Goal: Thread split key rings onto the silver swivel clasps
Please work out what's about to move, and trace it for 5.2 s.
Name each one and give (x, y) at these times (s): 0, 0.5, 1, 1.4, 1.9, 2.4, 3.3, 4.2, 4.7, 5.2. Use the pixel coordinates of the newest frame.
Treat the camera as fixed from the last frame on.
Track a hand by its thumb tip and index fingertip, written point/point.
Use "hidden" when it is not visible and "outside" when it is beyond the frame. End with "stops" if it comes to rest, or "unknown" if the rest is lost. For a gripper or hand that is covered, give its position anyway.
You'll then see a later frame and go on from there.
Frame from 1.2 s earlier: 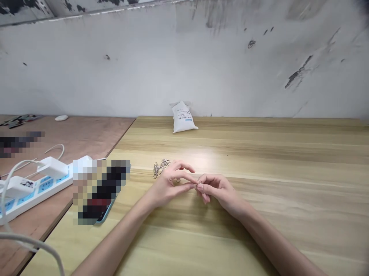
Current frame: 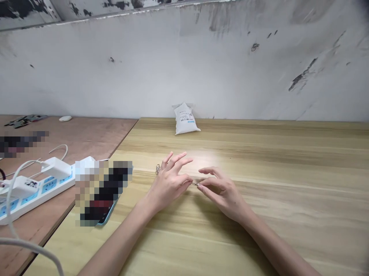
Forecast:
left hand: (190, 178)/(190, 182) (190, 179)/(190, 183) (195, 182)/(198, 186) (192, 180)/(194, 179) (194, 181)/(192, 185) (193, 180)/(189, 184) (193, 179)/(193, 182) stops
right hand: (201, 185)/(197, 188) (201, 185)/(199, 188) (201, 190)/(201, 198) (202, 184)/(200, 188) (201, 186)/(200, 191) unknown

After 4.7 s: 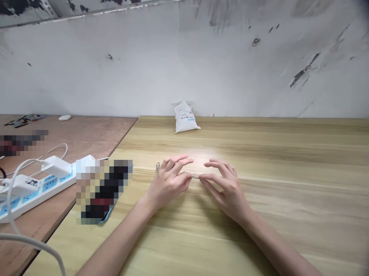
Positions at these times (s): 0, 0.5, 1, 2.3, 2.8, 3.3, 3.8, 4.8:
silver swivel clasp: (197, 176) (198, 178) (199, 177) (200, 183) (199, 183) (200, 183) (198, 180) (199, 179)
small split key ring: (193, 176) (194, 178) stops
left hand: (188, 175)/(190, 179) (190, 176)/(191, 179) (191, 176)/(192, 178) (196, 181)/(199, 179) (193, 178)/(196, 181) (198, 181)/(199, 182) (193, 178)/(194, 180) (197, 183)/(198, 184)
right hand: (205, 179)/(199, 179) (206, 179)/(201, 181) (205, 179)/(205, 184) (203, 187)/(200, 192) (205, 186)/(202, 191) (202, 185)/(198, 189) (204, 180)/(201, 185) (204, 179)/(199, 184)

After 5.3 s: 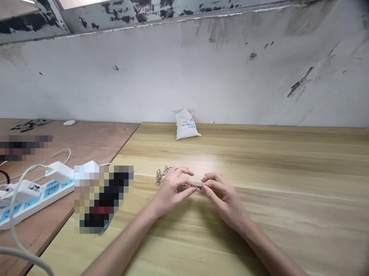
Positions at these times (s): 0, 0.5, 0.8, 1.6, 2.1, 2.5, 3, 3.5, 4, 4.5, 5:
small split key ring: (196, 186) (194, 186) (193, 187) (197, 189) (196, 185) (197, 190) (195, 186) (197, 194) (196, 187) (196, 182) (195, 185)
left hand: (196, 189)/(197, 191) (189, 184)/(191, 187) (190, 184)/(192, 188) (197, 193)/(200, 189) (194, 186)/(194, 189) (194, 192)/(199, 190) (192, 185)/(194, 187) (194, 193)/(194, 195) (194, 189)/(196, 192) (194, 185)/(195, 186) (190, 186)/(191, 189)
right hand: (205, 187)/(199, 191) (205, 188)/(200, 190) (204, 189)/(200, 190) (208, 186)/(204, 187) (208, 185)/(205, 186) (206, 188)/(200, 189) (207, 186)/(203, 187) (203, 190)/(199, 193) (206, 186)/(203, 187) stops

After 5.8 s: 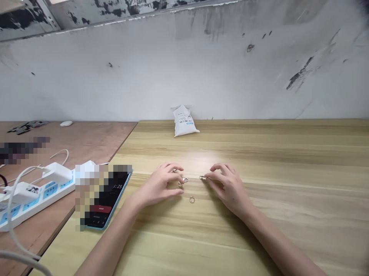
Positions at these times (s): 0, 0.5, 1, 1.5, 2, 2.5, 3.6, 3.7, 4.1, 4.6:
silver swivel clasp: (184, 180) (188, 182) (192, 184) (195, 189) (196, 198) (204, 196) (201, 200) (202, 200) (198, 195) (194, 185)
small split key ring: (180, 182) (185, 183) (190, 183) (195, 187) (194, 191) (197, 192) (197, 197) (198, 197) (195, 192) (191, 181)
left hand: (183, 193)/(185, 190) (183, 185)/(185, 184) (189, 184)/(190, 187) (195, 189)/(197, 192) (192, 194)/(195, 195) (194, 192)/(197, 195) (194, 199)/(196, 201) (194, 199)/(197, 202) (191, 194)/(194, 197) (186, 182)/(188, 185)
right hand: (209, 178)/(205, 179) (207, 182)/(202, 182) (202, 187)/(197, 181) (199, 192)/(194, 200) (198, 192)/(194, 200) (198, 192)/(193, 199) (198, 196)/(197, 205) (198, 196)/(198, 206) (196, 192)/(197, 201) (205, 188)/(194, 186)

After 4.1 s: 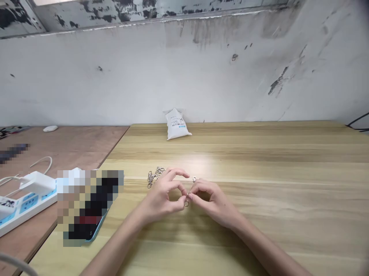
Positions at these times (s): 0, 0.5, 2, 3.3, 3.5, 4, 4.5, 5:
silver swivel clasp: (187, 197) (184, 187) (197, 184) hidden hidden hidden hidden hidden
small split key ring: (187, 195) (183, 184) hidden (172, 187) stops
silver swivel clasp: hidden hidden hidden hidden hidden (162, 178) (187, 190) (190, 191)
left hand: (183, 197)/(186, 200) (178, 185)/(180, 188) (186, 204)/(190, 199) (167, 178)/(168, 180) (165, 176)/(167, 179) (166, 176)/(166, 176) (183, 187)/(186, 186) (187, 191)/(191, 191)
right hand: (188, 195)/(189, 203) (196, 190)/(186, 188) (201, 185)/(197, 183) (199, 185)/(195, 187) (199, 185)/(195, 188) (199, 185)/(195, 188) (192, 192)/(185, 183) (190, 194)/(182, 190)

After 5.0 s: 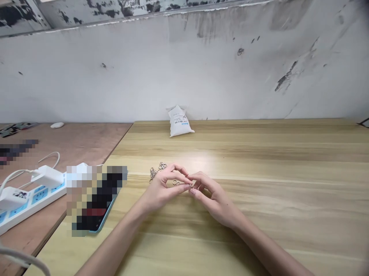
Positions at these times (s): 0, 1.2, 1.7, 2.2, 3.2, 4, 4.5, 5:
silver swivel clasp: (193, 187) (192, 188) (192, 187) (195, 183) (190, 188) (197, 181) (197, 180) hidden
small split key ring: (191, 185) (190, 187) (189, 187) (190, 183) (189, 185) (179, 183) stops
silver swivel clasp with ring: hidden hidden hidden hidden hidden hidden (162, 172) (191, 187)
left hand: (190, 187)/(193, 187) (192, 188)/(191, 193) (186, 186)/(187, 190) (185, 182)/(188, 186) (184, 184)/(186, 187) (163, 171)/(166, 168) (164, 171)/(165, 173) (189, 189)/(189, 189)
right hand: (192, 190)/(185, 186) (196, 190)/(193, 193) (193, 188)/(194, 198) (197, 179)/(199, 193) (194, 191)/(191, 195) (199, 184)/(198, 187) (198, 186)/(196, 189) (191, 191)/(185, 185)

